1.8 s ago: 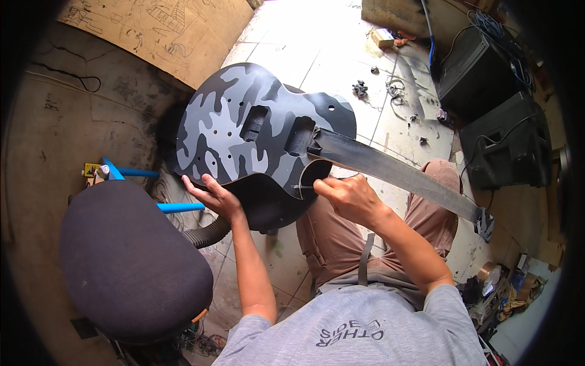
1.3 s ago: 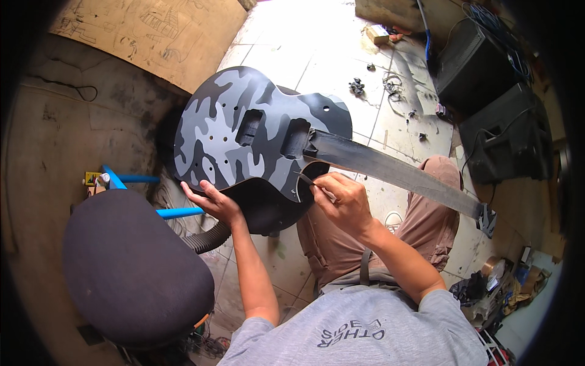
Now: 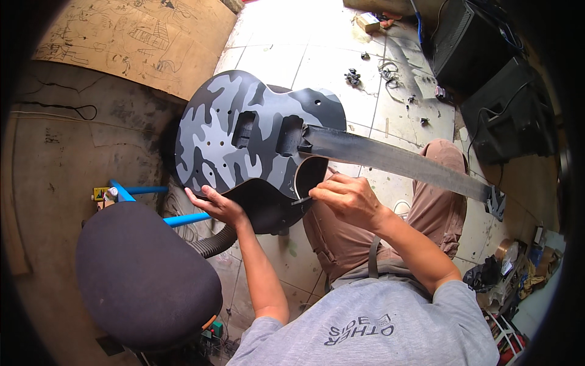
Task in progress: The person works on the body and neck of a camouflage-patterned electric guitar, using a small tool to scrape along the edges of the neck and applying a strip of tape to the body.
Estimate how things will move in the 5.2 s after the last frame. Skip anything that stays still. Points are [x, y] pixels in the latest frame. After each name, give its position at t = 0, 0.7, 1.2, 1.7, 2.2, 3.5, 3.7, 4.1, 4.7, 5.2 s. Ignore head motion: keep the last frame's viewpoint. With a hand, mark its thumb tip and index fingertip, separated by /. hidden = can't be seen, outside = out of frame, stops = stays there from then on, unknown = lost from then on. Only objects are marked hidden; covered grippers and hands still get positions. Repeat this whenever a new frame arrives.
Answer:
small metal scraper blade: [303, 200] [300, 200] [355, 201] [347, 189] [298, 182] [311, 167] [303, 176] [307, 174] [302, 176] [316, 167]
left hand: [203, 188]/[185, 188] [203, 187]/[186, 188] [215, 195]/[191, 185] [318, 215]/[298, 183] [255, 185]/[241, 172] unknown
right hand: [323, 194]/[315, 191] [326, 200]/[314, 196] [362, 207]/[360, 203] [354, 197]/[353, 193] [309, 186]/[312, 184] [318, 175]/[329, 183] [313, 183]/[323, 188] [315, 180]/[326, 187] [313, 183]/[321, 187] [319, 177]/[328, 184]

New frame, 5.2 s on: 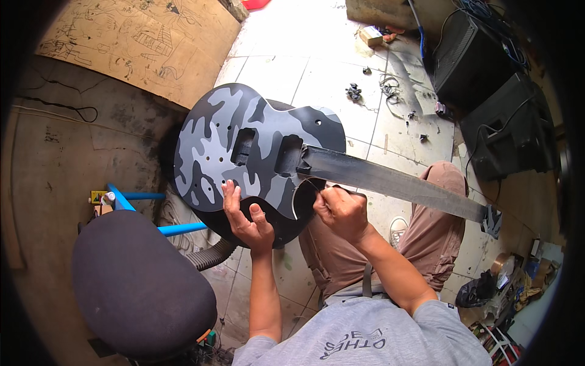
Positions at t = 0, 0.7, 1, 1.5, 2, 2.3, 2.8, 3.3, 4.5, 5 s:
small metal scraper blade: [314, 187] [315, 186] [316, 186] [306, 188] [312, 185] [311, 185] [317, 185] [308, 187] [298, 220] [310, 226]
left hand: [252, 204]/[237, 187] [253, 204]/[238, 187] [252, 204]/[238, 187] [253, 204]/[238, 187] [254, 204]/[238, 187] [254, 204]/[239, 187] [254, 204]/[239, 187] [263, 205]/[249, 189] [256, 204]/[247, 188] [267, 205]/[259, 185]
right hand: [317, 196]/[326, 203] [320, 196]/[329, 203] [321, 195]/[330, 203] [315, 197]/[323, 203] [320, 194]/[328, 200] [319, 195]/[327, 201] [323, 194]/[331, 199] [317, 199]/[323, 202] [319, 214]/[316, 211] [333, 224]/[330, 221]

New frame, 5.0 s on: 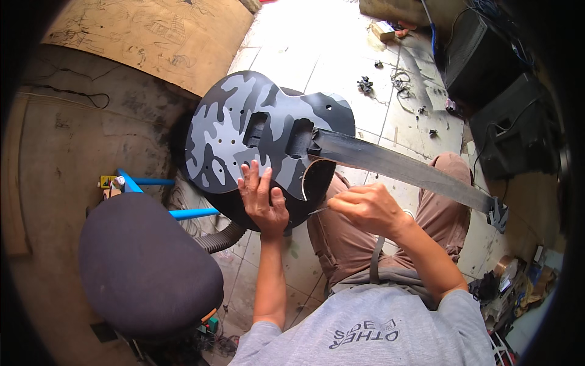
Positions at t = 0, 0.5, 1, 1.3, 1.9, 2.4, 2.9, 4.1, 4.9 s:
camouflage electric guitar: [298, 139] [297, 140] [297, 140] [297, 140] [293, 133] [228, 75] [421, 82] [519, 149] [519, 143]
small metal scraper blade: [318, 210] [380, 216] [409, 212] [460, 168] [437, 269] [476, 207] [541, 168] [526, 95] [525, 84]
left hand: [276, 188]/[269, 168] [317, 212]/[304, 193] [331, 198]/[321, 189] [367, 228]/[360, 218] [393, 164]/[389, 149] unknown
right hand: [341, 209]/[338, 206] [384, 225]/[384, 221] [410, 215]/[407, 214] [459, 169]/[457, 175] [438, 270]/[437, 270] [479, 206]/[477, 206] [540, 183]/[539, 174] [538, 107]/[538, 108] [536, 92]/[541, 97]

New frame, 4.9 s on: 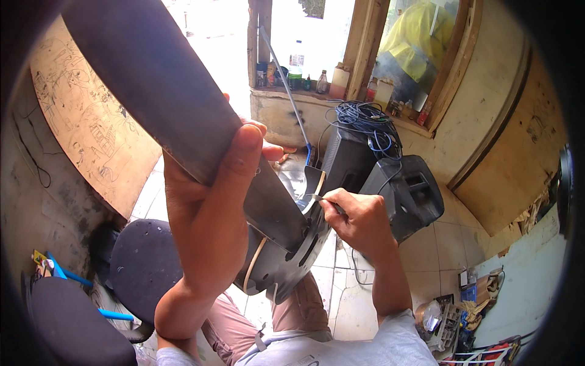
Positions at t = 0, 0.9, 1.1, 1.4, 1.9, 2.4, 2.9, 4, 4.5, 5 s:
camouflage electric guitar: [297, 245] [276, 235] [263, 234] [259, 232] [256, 260] [296, 269] [306, 268] stops
small metal scraper blade: [314, 198] [362, 162] [355, 195] hidden hidden hidden [337, 272] [259, 281] [259, 280] [260, 275]
left hand: [241, 138]/[225, 99] [186, 132]/[191, 114] [154, 148]/[164, 134] [118, 167]/[133, 166] [156, 219]/[160, 220] [232, 218]/[239, 216] [245, 221]/[252, 221] stops
right hand: [329, 196]/[336, 197] [364, 168]/[359, 171] [355, 197]/[350, 201] [316, 228]/[313, 229] [356, 248]/[353, 254] [390, 289]/[386, 293] [340, 269]/[338, 267] [267, 281]/[277, 280] [267, 280]/[276, 279] [268, 277]/[277, 277]

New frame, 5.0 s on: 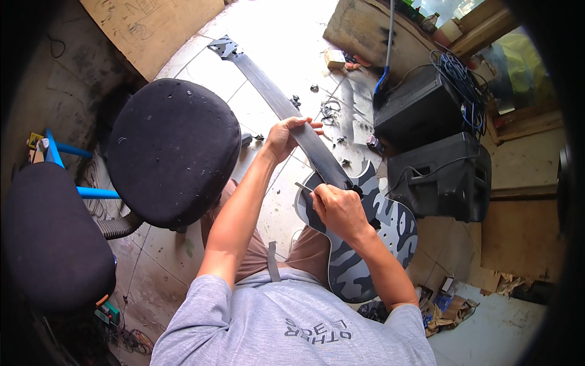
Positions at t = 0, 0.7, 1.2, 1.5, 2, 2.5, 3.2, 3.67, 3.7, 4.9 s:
camouflage electric guitar: [353, 197] [351, 196] [350, 195] [350, 195] [349, 196] [349, 196] [351, 198] [351, 199] [351, 200] [348, 209]
small metal scraper blade: [304, 188] [312, 176] [314, 176] [317, 173] [322, 172] [318, 182] [327, 174] [412, 165] [419, 170] [441, 229]
left hand: [304, 119]/[311, 120] [303, 119]/[313, 120] [303, 118]/[314, 120] [304, 119]/[315, 120] [307, 119]/[319, 121] [311, 120]/[323, 121] [312, 121]/[324, 121] [308, 121]/[319, 122] [308, 121]/[319, 122] [302, 179]/[303, 177]
right hand: [313, 194]/[324, 198] [322, 182]/[331, 187] [324, 183]/[333, 188] [325, 181]/[334, 187] [330, 180]/[339, 186] [327, 189]/[338, 195] [335, 182]/[342, 186] [412, 176]/[408, 180] [418, 181]/[414, 184] [440, 235]/[436, 239]

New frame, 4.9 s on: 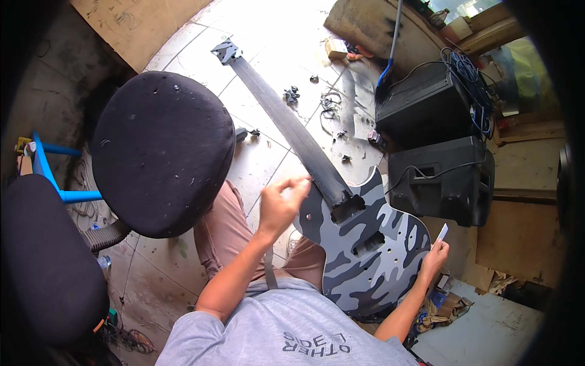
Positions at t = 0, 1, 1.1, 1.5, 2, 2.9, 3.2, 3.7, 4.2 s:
camouflage electric guitar: [347, 209] [347, 199] [342, 196] [337, 192] [336, 190] [331, 194] [330, 195] [327, 193] [333, 207]
small metal scraper blade: [442, 233] [433, 229] [431, 227] [432, 226] [430, 225] [433, 226] [433, 229] [431, 228] [444, 235]
left hand: [303, 185]/[304, 182] [315, 252]/[316, 220] [317, 263]/[326, 238] [316, 272]/[328, 258] [310, 279]/[302, 271] [351, 251]/[352, 217] [377, 286]/[389, 264] [370, 172]/[371, 145] [351, 222]/[365, 209]
right hand: [441, 239]/[437, 243] [430, 234]/[428, 237] [430, 232]/[428, 236] [430, 231]/[427, 235] [429, 229]/[425, 234] [432, 232]/[428, 237] [432, 234]/[428, 239] [431, 233]/[427, 238] [442, 243]/[437, 248]

